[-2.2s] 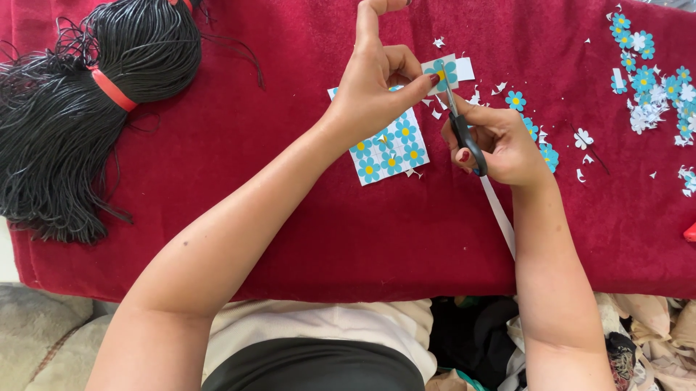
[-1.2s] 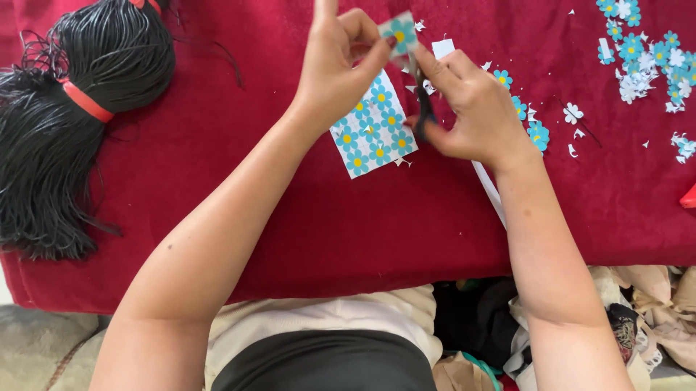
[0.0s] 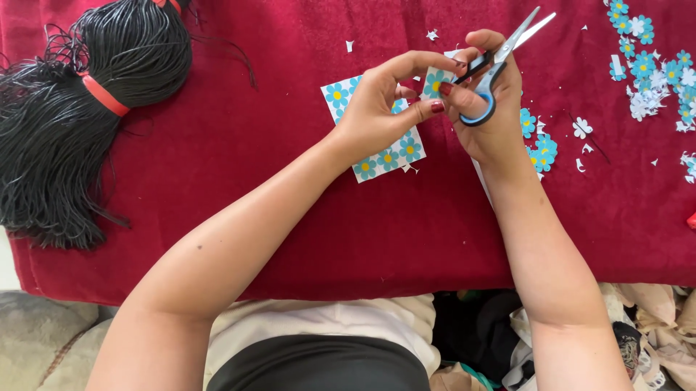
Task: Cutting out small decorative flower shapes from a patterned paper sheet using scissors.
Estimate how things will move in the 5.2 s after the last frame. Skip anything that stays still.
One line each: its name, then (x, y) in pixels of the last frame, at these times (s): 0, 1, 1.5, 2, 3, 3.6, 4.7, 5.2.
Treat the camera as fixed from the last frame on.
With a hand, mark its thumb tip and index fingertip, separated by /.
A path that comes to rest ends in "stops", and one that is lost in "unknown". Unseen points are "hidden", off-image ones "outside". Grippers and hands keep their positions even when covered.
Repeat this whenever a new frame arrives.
black and blue handled scissors: (495, 61) (438, 118) stops
small paper square with one blue flower: (438, 84) (423, 67) (423, 68) (421, 68) (420, 64) (419, 62) (418, 62) (401, 39)
left hand: (447, 102)/(455, 69) (418, 80)/(434, 39) (417, 80)/(436, 39) (415, 79)/(431, 46) (417, 78)/(429, 44) (415, 78)/(424, 42) (416, 80)/(422, 42) (402, 58)/(402, 20)
right hand: (445, 88)/(471, 42) (448, 163)/(414, 132) (444, 163)/(408, 128) (440, 161)/(411, 111) (437, 156)/(405, 123) (440, 155)/(405, 120) (436, 155)/(404, 120) (432, 161)/(404, 126)

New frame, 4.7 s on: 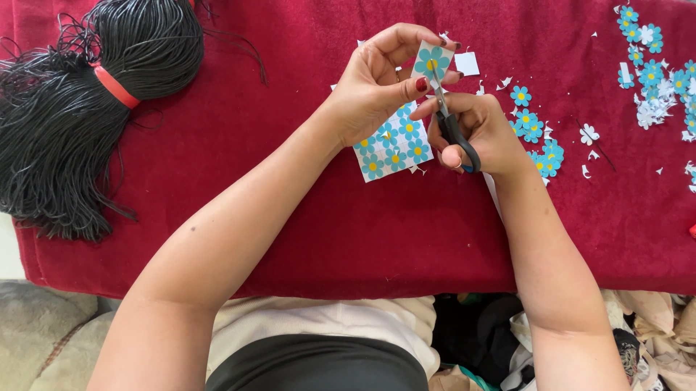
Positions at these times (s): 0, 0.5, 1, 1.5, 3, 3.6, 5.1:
black and blue handled scissors: (446, 116) (445, 119) (492, 83) (459, 107) stops
small paper square with one blue flower: (433, 64) (417, 41) (426, 59) (442, 76) (444, 88) stops
left hand: (430, 82)/(438, 45) (416, 60)/(418, 22) (421, 59)/(421, 45) (437, 75)/(431, 56) (446, 80)/(434, 75) (450, 82)/(436, 77) (443, 80)/(432, 58)
right hand: (447, 157)/(415, 122) (443, 163)/(414, 128) (477, 107)/(453, 85) (448, 138)/(433, 114) (448, 142)/(435, 123) (451, 145)/(439, 123) (446, 145)/(445, 125)

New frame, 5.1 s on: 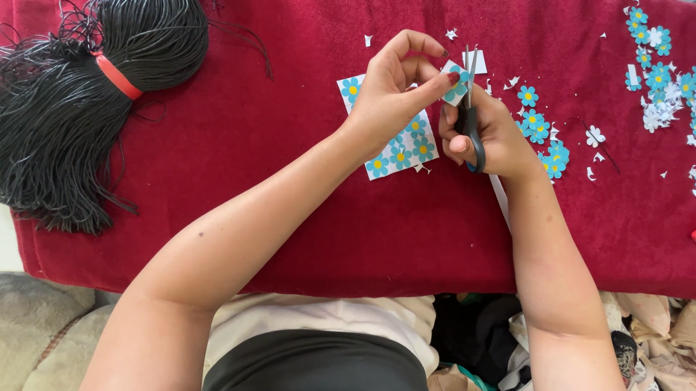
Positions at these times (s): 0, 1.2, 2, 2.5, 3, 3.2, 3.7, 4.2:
black and blue handled scissors: (470, 109) (468, 112) (517, 61) (529, 60) (463, 102) (460, 100) stops
small paper square with one blue flower: (456, 83) (441, 69) (445, 69) (460, 84) (440, 54) stops
left hand: (453, 77)/(443, 55) (442, 59)/(433, 51) (437, 66)/(453, 48) (462, 92)/(462, 68) (438, 58)/(440, 32) (439, 59)/(440, 32) (438, 60)/(430, 28) (437, 60)/(428, 33)
right hand: (454, 143)/(453, 124) (449, 147)/(456, 130) (465, 86)/(499, 28) (470, 84)/(507, 35) (440, 134)/(465, 94) stops

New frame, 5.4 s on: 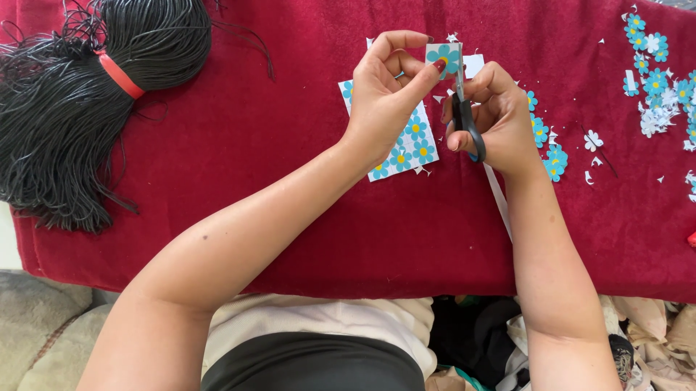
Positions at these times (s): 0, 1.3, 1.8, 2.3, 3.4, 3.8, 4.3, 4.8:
left hand: (441, 66)/(428, 41) (441, 65)/(423, 41) (441, 63)/(422, 41) (441, 63)/(421, 40) (437, 65)/(420, 35) (437, 63)/(427, 53) (435, 64)/(426, 61) (434, 64)/(426, 61)

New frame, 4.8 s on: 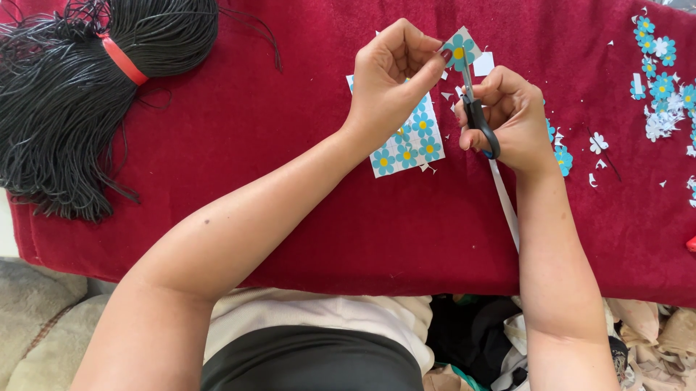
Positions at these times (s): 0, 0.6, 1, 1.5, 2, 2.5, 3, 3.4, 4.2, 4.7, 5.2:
black and blue handled scissors: (471, 102) (470, 101) (476, 101) (471, 109) (471, 117) (469, 120) stops
small paper square with one blue flower: (460, 51) (458, 51) (464, 50) (458, 61) (455, 62) (457, 73) stops
left hand: (448, 58)/(439, 55) (446, 57)/(439, 52) (453, 53)/(444, 18) (454, 70)/(470, 10) (445, 67)/(475, 33) (447, 73)/(479, 49) (447, 73)/(484, 55) (447, 73)/(483, 55) (449, 75)/(485, 59) (448, 74)/(483, 56) (446, 75)/(480, 50)
right hand: (458, 144)/(483, 104) (453, 142)/(482, 103) (469, 143)/(486, 105) (480, 148)/(478, 113) (481, 160)/(462, 115) (473, 163)/(458, 109) (471, 167)/(458, 111) (472, 168)/(463, 110) (476, 174)/(466, 111) (475, 173)/(464, 119) (473, 171)/(468, 120)

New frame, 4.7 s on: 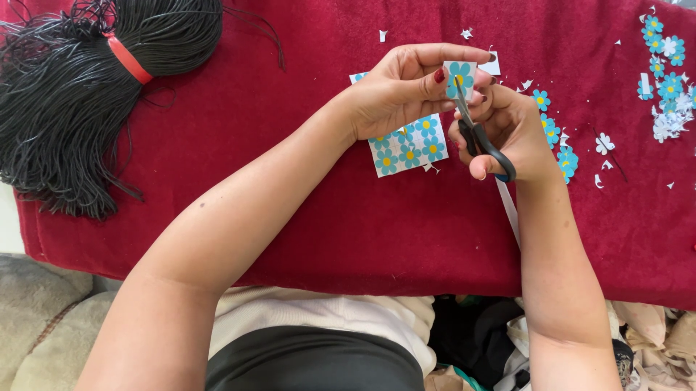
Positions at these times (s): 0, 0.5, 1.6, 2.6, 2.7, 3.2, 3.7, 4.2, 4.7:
black and blue handled scissors: (470, 126) (470, 123) (473, 118) (481, 109) (472, 114) (473, 116) (472, 114) stops
small paper square with one blue flower: (459, 80) (458, 76) (458, 70) (449, 45) (447, 43) (457, 62) stops
left hand: (452, 75)/(487, 57) (450, 76)/(485, 51) (448, 76)/(481, 40) (444, 61)/(462, 13) (443, 62)/(457, 14) (451, 77)/(472, 35) stops
right hand: (478, 175)/(468, 120) (477, 173)/(472, 121) (474, 168)/(476, 114) (476, 157)/(491, 111) (472, 164)/(482, 117) (474, 162)/(486, 115) (469, 161)/(486, 114) (463, 157)/(482, 111) (459, 152)/(482, 109)

